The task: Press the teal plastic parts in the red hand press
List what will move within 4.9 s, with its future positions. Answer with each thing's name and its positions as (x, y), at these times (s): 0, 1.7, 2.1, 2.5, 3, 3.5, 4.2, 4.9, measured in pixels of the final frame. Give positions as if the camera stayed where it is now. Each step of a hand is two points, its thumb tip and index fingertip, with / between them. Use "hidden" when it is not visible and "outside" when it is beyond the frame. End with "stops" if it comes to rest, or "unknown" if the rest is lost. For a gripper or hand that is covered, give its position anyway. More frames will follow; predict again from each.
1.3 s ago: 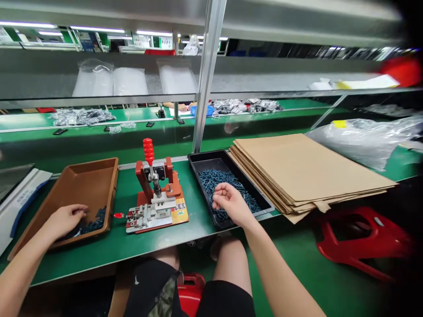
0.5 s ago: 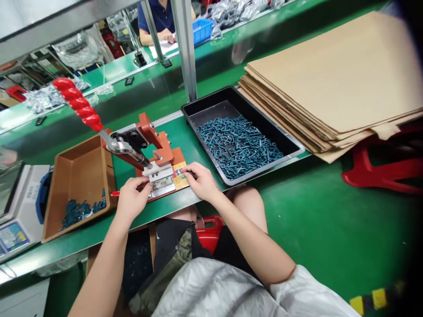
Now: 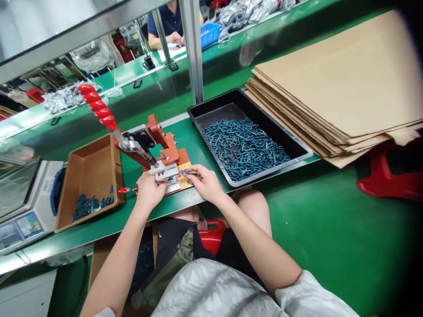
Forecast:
large red ribbed press lever: (97, 107) (97, 107) (97, 107) (97, 107) (126, 165) (95, 102) (95, 114) (95, 114)
left hand: (164, 179)/(166, 176) (138, 181)/(133, 171) (145, 176)/(143, 160) (103, 136)/(68, 102) (148, 160)/(122, 146) (91, 96)/(92, 65) (130, 180)/(138, 176) (160, 237)/(165, 222)
right hand: (188, 176)/(184, 171) (171, 179)/(164, 178) (172, 178)/(166, 174) (173, 177)/(166, 174) (176, 177)/(166, 173) (176, 176)/(167, 175) (173, 178)/(165, 168) (170, 207)/(169, 210)

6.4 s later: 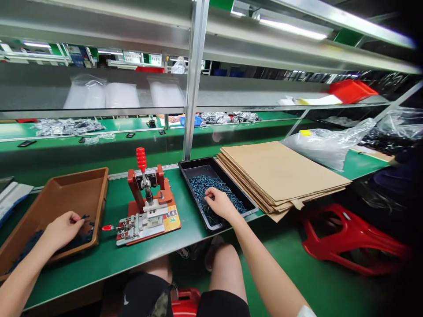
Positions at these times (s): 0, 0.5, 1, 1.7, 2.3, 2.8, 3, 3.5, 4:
flat teal plastic part: (85, 217) (126, 221) hidden hidden hidden hidden hidden hidden hidden
left hand: (92, 216)/(77, 222) (125, 220)/(127, 219) (144, 215)/(148, 216) (150, 219)/(151, 221) (154, 227)/(154, 221) (145, 227)/(147, 219) (112, 211)/(103, 204) (110, 205)/(117, 194) (138, 209)/(137, 196)
right hand: (206, 198)/(205, 198) (172, 219)/(171, 219) (174, 217)/(172, 218) (173, 220)/(170, 218) (158, 219)/(152, 213) (160, 219)/(152, 216) (160, 218)/(153, 217) (160, 218)/(153, 218) (164, 216)/(159, 214)

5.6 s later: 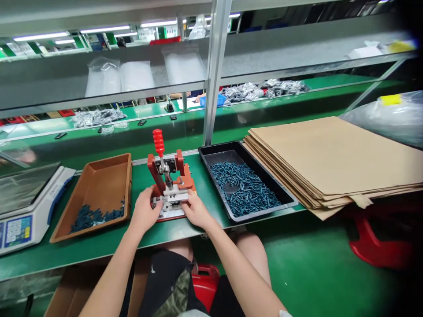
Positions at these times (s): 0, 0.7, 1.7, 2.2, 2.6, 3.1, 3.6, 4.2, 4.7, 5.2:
flat teal plastic part: hidden hidden hidden hidden (112, 195) (133, 198) hidden hidden hidden hidden
left hand: (161, 197)/(157, 186) (137, 201)/(143, 196) (106, 271)/(111, 272) (127, 196)/(120, 202) (113, 190)/(110, 188) (127, 196)/(130, 197) (168, 204)/(170, 206) (172, 206)/(173, 204) (176, 212)/(176, 205) (175, 212)/(176, 205)
right hand: (183, 202)/(174, 197) (178, 206)/(172, 195) (230, 190)/(231, 191) (240, 177)/(239, 181) (219, 193)/(219, 191) (199, 203)/(198, 204) (195, 207)/(194, 206) (192, 209)/(189, 206) (180, 206)/(173, 204) (180, 206)/(172, 201)

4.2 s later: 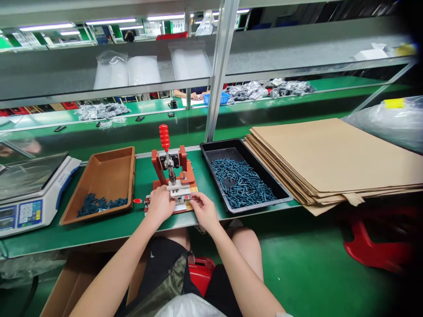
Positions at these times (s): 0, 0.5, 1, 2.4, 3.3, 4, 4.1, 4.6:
large red ribbed press lever: (165, 137) (165, 137) (165, 137) (169, 158) (172, 176) (163, 139) stops
small red toggle clamp handle: (137, 201) (137, 201) (137, 201) hidden hidden (152, 200) (138, 199) (138, 200)
left hand: (172, 197)/(173, 196) (176, 203)/(176, 197) (175, 203)/(176, 197) (182, 156)/(178, 139) (179, 162)/(179, 156) (153, 193)/(158, 190) (144, 192)/(155, 191) (146, 208)/(143, 199)
right hand: (192, 200)/(189, 197) (180, 197)/(174, 195) (180, 197)/(173, 192) (183, 196)/(181, 194) (175, 194)/(171, 191) (180, 200)/(172, 191) (180, 199)/(172, 190) (187, 198)/(182, 196)

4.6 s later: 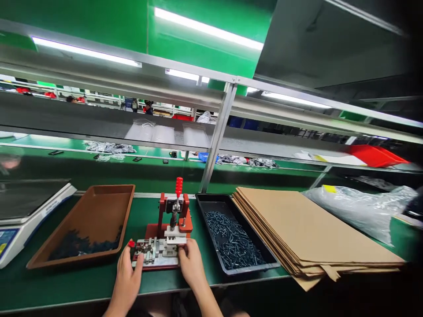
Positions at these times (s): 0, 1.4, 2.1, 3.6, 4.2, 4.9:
left hand: (139, 255)/(134, 244) (123, 230)/(125, 231) (111, 212)/(110, 210) unknown
right hand: (182, 251)/(178, 247) (221, 233)/(219, 233) (215, 233)/(215, 237) (181, 248)/(179, 249) (175, 247)/(169, 241) (177, 245)/(172, 238)

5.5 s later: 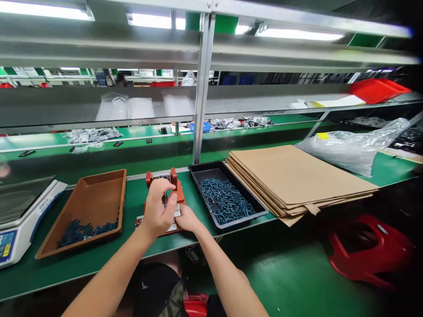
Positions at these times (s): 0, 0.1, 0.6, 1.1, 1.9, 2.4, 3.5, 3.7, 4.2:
large red ribbed press lever: (165, 195) (165, 184) (160, 163) stops
flat teal plastic part: hidden hidden hidden hidden hidden hidden (114, 200) (98, 198) (155, 217)
teal plastic pin: hidden hidden hidden hidden hidden hidden hidden (209, 200) (186, 214)
left hand: (172, 193)/(174, 189) (169, 178)/(171, 175) (152, 210)/(149, 199) (138, 211)/(149, 212) (143, 246)/(138, 237) outside/(91, 315) (113, 198)/(113, 199) (97, 193)/(99, 193) (154, 220)/(155, 219)
right hand: (175, 218)/(168, 215) (175, 217)/(168, 214) (175, 216)/(166, 211) (171, 218)/(165, 211) (173, 223)/(170, 223) (193, 226)/(189, 218) (217, 194)/(215, 193) (210, 201)/(208, 199) (186, 216)/(185, 218)

